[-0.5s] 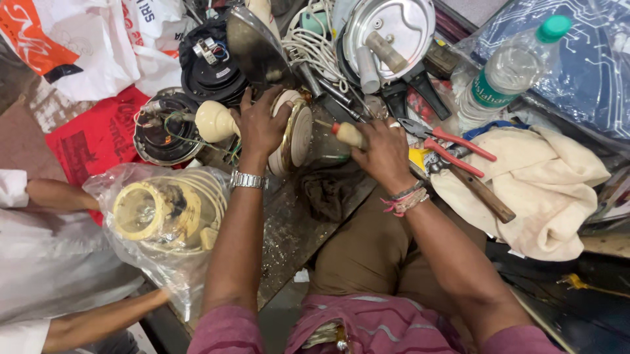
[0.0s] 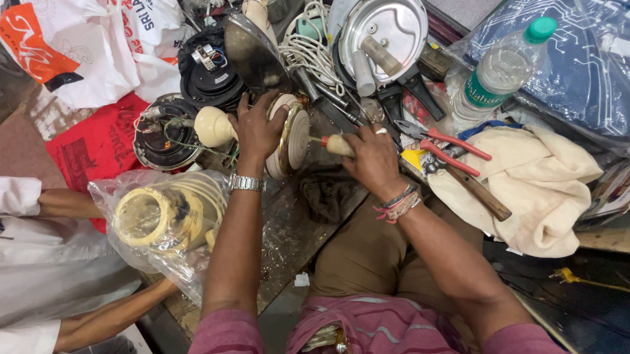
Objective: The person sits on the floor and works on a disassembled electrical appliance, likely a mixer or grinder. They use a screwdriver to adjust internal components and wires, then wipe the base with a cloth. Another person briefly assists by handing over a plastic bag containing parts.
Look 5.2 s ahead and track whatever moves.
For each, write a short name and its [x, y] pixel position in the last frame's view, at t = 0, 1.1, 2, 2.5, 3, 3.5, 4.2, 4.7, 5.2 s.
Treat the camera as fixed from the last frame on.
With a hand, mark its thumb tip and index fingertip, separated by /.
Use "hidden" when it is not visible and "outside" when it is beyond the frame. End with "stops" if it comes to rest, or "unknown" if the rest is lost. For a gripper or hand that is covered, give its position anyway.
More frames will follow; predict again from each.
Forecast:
cream-handled screwdriver: [338, 145] [376, 156] stops
dark brown cloth: [326, 197] [324, 186] [318, 141] [318, 123] [324, 148] [320, 124] [313, 157] [314, 162] [341, 179]
right hand: [347, 157]/[346, 137] [326, 213]/[314, 190] [313, 142]/[306, 123] [314, 137]/[307, 117] [314, 153]/[305, 133] [318, 144]/[308, 123] [311, 165]/[304, 145] [313, 171]/[304, 150] [385, 172]/[402, 148]

